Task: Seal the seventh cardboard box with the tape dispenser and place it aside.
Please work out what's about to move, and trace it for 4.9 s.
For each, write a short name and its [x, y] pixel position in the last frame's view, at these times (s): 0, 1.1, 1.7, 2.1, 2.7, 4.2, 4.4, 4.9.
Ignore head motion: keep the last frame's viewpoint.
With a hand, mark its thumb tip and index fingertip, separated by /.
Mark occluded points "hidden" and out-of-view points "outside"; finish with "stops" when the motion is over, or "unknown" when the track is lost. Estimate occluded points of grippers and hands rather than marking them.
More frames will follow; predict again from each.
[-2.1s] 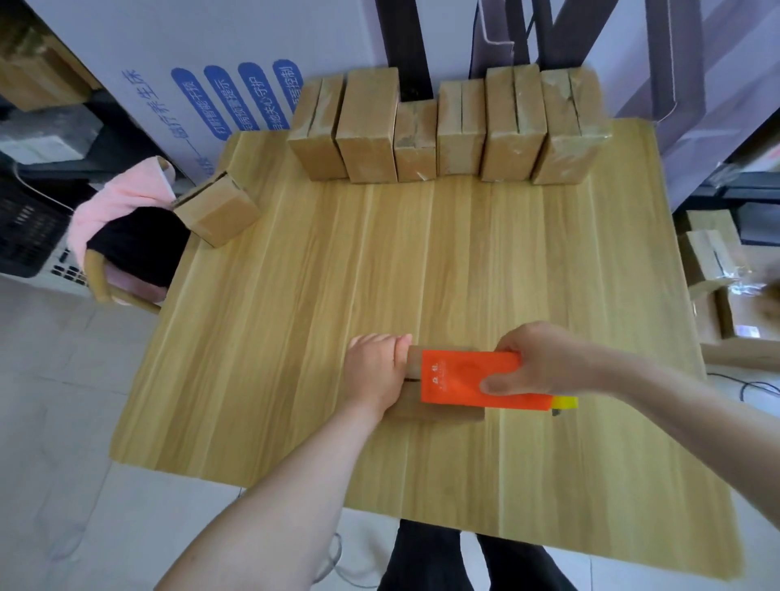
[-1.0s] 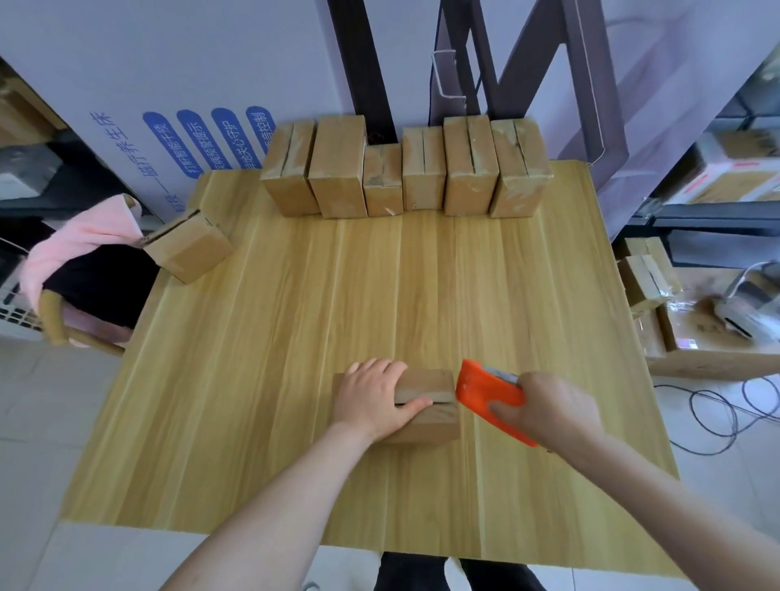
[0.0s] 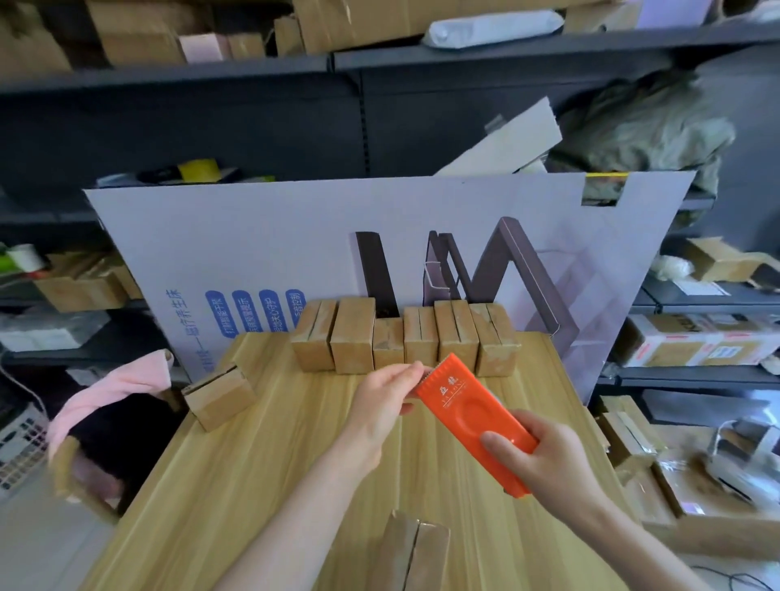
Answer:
orange tape dispenser: [479, 425] [469, 344] [463, 378] [512, 469] [518, 539] [493, 477] [476, 477] [488, 480]
long brown cardboard box: [411, 563] [411, 563] [411, 563] [411, 563] [411, 563] [442, 538] [445, 537] [456, 546]
left hand: [420, 363]/[440, 377] [410, 284]/[421, 288] [365, 326]/[376, 318] [368, 407]/[373, 398] [381, 499]/[381, 497] [408, 538]/[395, 558] [414, 538]/[385, 534] [434, 503]/[426, 477]
right hand: [482, 439]/[487, 434] [469, 354]/[482, 358] [458, 379]/[479, 383] [504, 476]/[523, 476] [505, 539]/[531, 539] [489, 473]/[509, 492] [480, 466]/[487, 497] [491, 473]/[491, 500]

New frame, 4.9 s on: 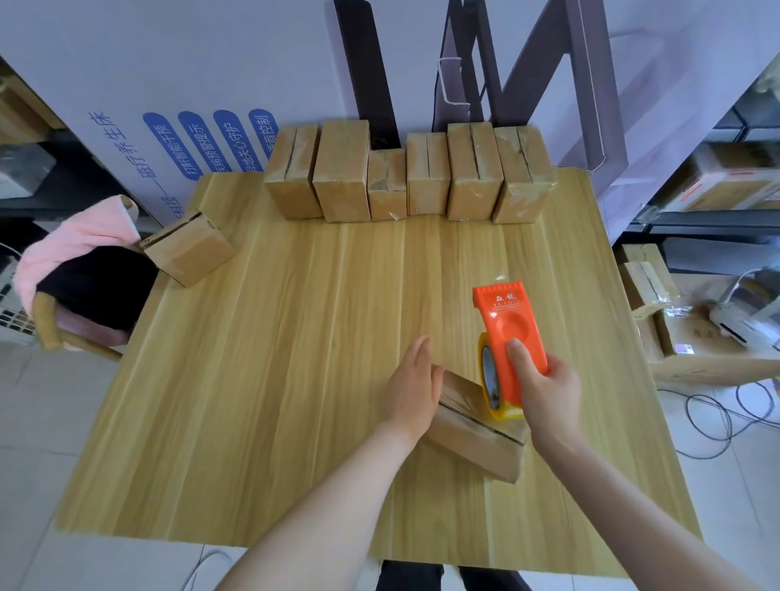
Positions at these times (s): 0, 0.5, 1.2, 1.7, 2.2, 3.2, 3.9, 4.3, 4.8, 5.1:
orange tape dispenser: [508, 346] [509, 342] [508, 347] [527, 366] [471, 377] [464, 378] [523, 429] [491, 422] [483, 397] [486, 385]
long brown cardboard box: [470, 425] [461, 417] [461, 420] [411, 413] [387, 455] [387, 455] [387, 455] [392, 447] [401, 450] [412, 447]
left hand: [440, 363]/[431, 337] [436, 350]/[445, 354] [406, 358]/[411, 347] [396, 377]/[382, 371] [396, 312]/[402, 317] [347, 319]/[362, 303] [375, 353]/[376, 355] [371, 363]/[359, 368] [391, 381]/[387, 375] [391, 380]/[390, 384]
right hand: [513, 338]/[509, 366] [514, 338]/[510, 367] [509, 349]/[508, 371] [529, 369]/[530, 384] [475, 390]/[481, 386] [463, 384]/[488, 394] [516, 426]/[542, 432] [484, 418]/[511, 421] [468, 386]/[491, 397] [465, 373]/[477, 390]

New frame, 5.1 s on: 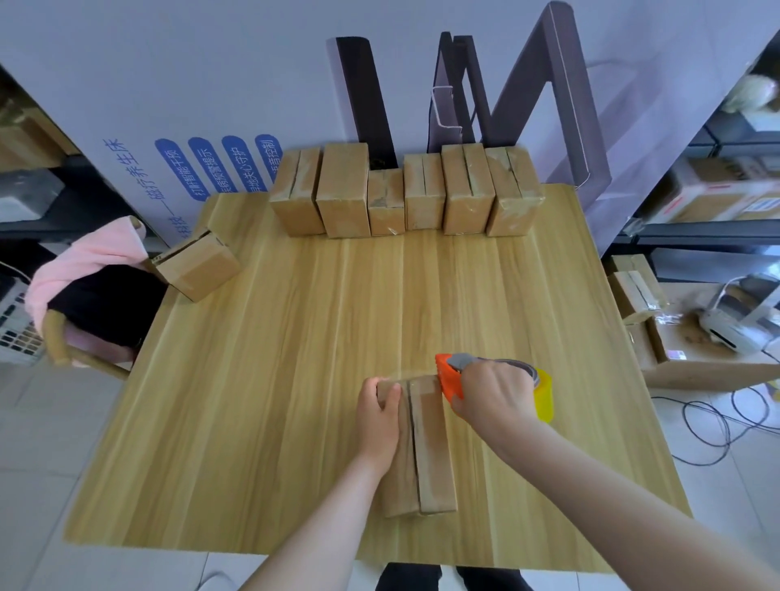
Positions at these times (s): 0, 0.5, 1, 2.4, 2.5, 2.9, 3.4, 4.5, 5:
orange tape dispenser: [485, 385] [487, 380] [483, 375] [493, 342] [493, 342] [489, 345] [487, 347] [322, 214] [318, 218]
long brown cardboard box: [417, 446] [421, 444] [424, 442] [462, 420] [460, 420] [455, 419] [452, 423] [205, 162] [255, 184]
left hand: [395, 384]/[393, 389] [392, 384]/[390, 385] [391, 384]/[387, 383] [429, 377]/[436, 347] [436, 373]/[430, 343] [434, 374]/[424, 343] [429, 373]/[423, 371] [154, 174]/[171, 188] [243, 200]/[245, 207]
right hand: [465, 375]/[477, 390] [467, 372]/[474, 381] [458, 370]/[465, 367] [497, 335]/[494, 359] [494, 340]/[490, 362] [490, 342]/[490, 364] [488, 346]/[487, 364] [327, 207]/[321, 229] [319, 211]/[317, 228]

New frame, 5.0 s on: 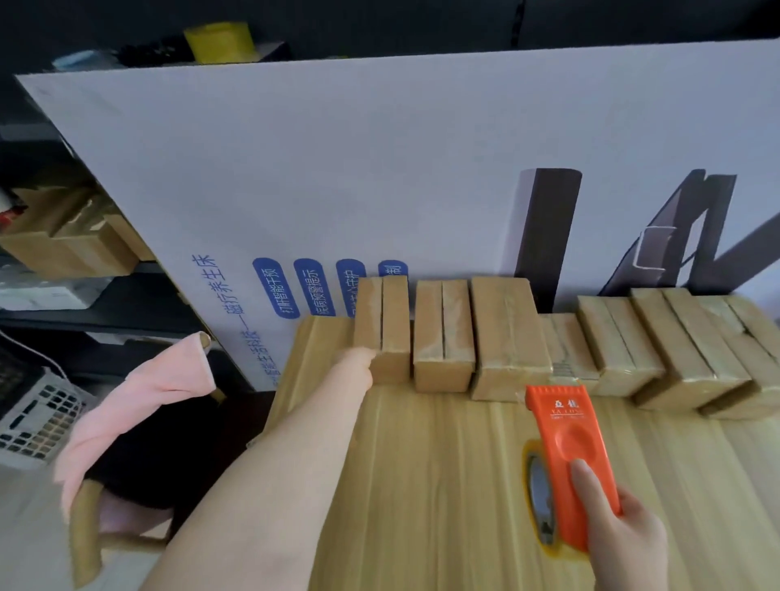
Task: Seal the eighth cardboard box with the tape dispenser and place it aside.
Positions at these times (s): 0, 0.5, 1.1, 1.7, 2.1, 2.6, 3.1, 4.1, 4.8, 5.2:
orange tape dispenser: [570, 465] [578, 498] outside [511, 443] [452, 332] [443, 315] [446, 316] [446, 318] [490, 352] [649, 553]
small brown cardboard box: hidden [313, 446] outside outside outside outside outside outside outside outside
left hand: [371, 356]/[367, 358] [319, 359]/[309, 359] outside [350, 389]/[335, 368] [370, 360]/[358, 359] [357, 363]/[355, 360] [360, 361]/[359, 366] [366, 357]/[371, 332] [405, 420]/[411, 411] outside
right hand: [570, 454]/[570, 485] [581, 493]/[574, 511] outside [515, 446]/[514, 466] [454, 326]/[460, 347] [444, 298]/[450, 319] [444, 298]/[453, 316] [444, 305]/[454, 325] [493, 348]/[496, 374] [658, 564]/[655, 585]

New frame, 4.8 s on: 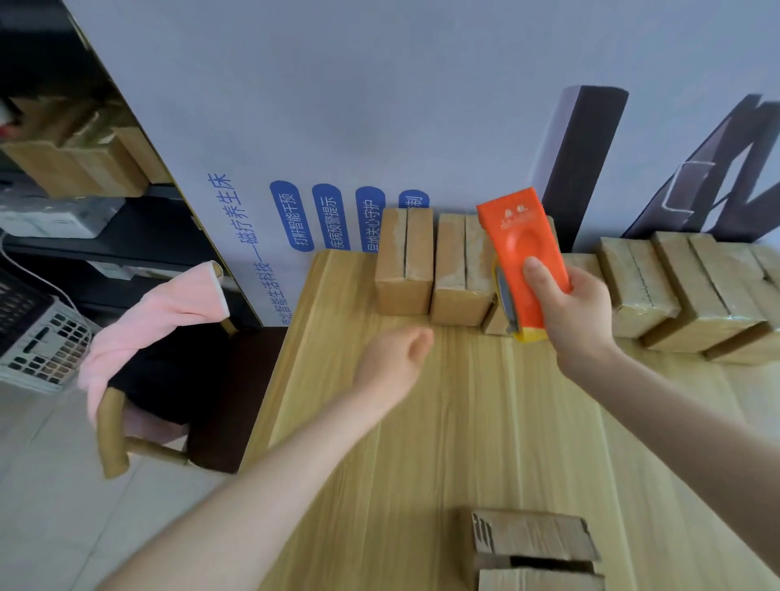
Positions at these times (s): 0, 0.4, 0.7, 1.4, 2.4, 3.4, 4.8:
orange tape dispenser: [524, 262] [664, 445] outside outside outside outside outside
small brown cardboard box: [531, 556] [536, 567] outside outside outside outside outside
left hand: [428, 334]/[431, 329] outside/[562, 578] outside outside outside outside outside
right hand: [528, 257]/[527, 285] [671, 453]/[665, 472] outside outside outside outside outside

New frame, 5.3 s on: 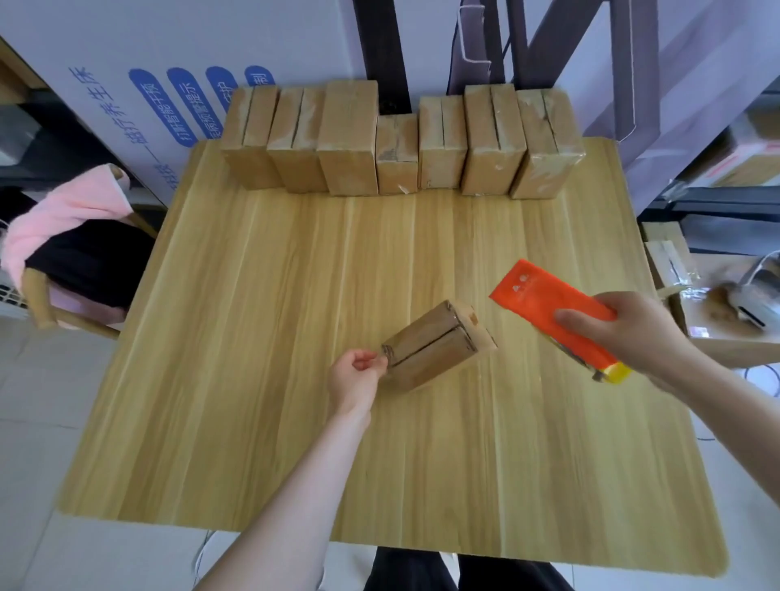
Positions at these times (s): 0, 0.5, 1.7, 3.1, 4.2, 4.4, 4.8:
orange tape dispenser: [561, 319] [484, 292] [599, 291] [499, 366] [554, 433] [544, 433] [509, 413]
small brown cardboard box: [436, 345] [453, 349] [463, 355] [414, 406] stops
left hand: [384, 359]/[377, 356] [394, 350]/[394, 345] [455, 325]/[445, 283] [436, 305]/[436, 310] [410, 338]/[411, 336] stops
right hand: [552, 317]/[572, 333] [482, 277]/[495, 307] [609, 275]/[596, 303] [502, 378]/[514, 374] [546, 429]/[571, 441] [536, 428]/[563, 440] [504, 408]/[532, 422]

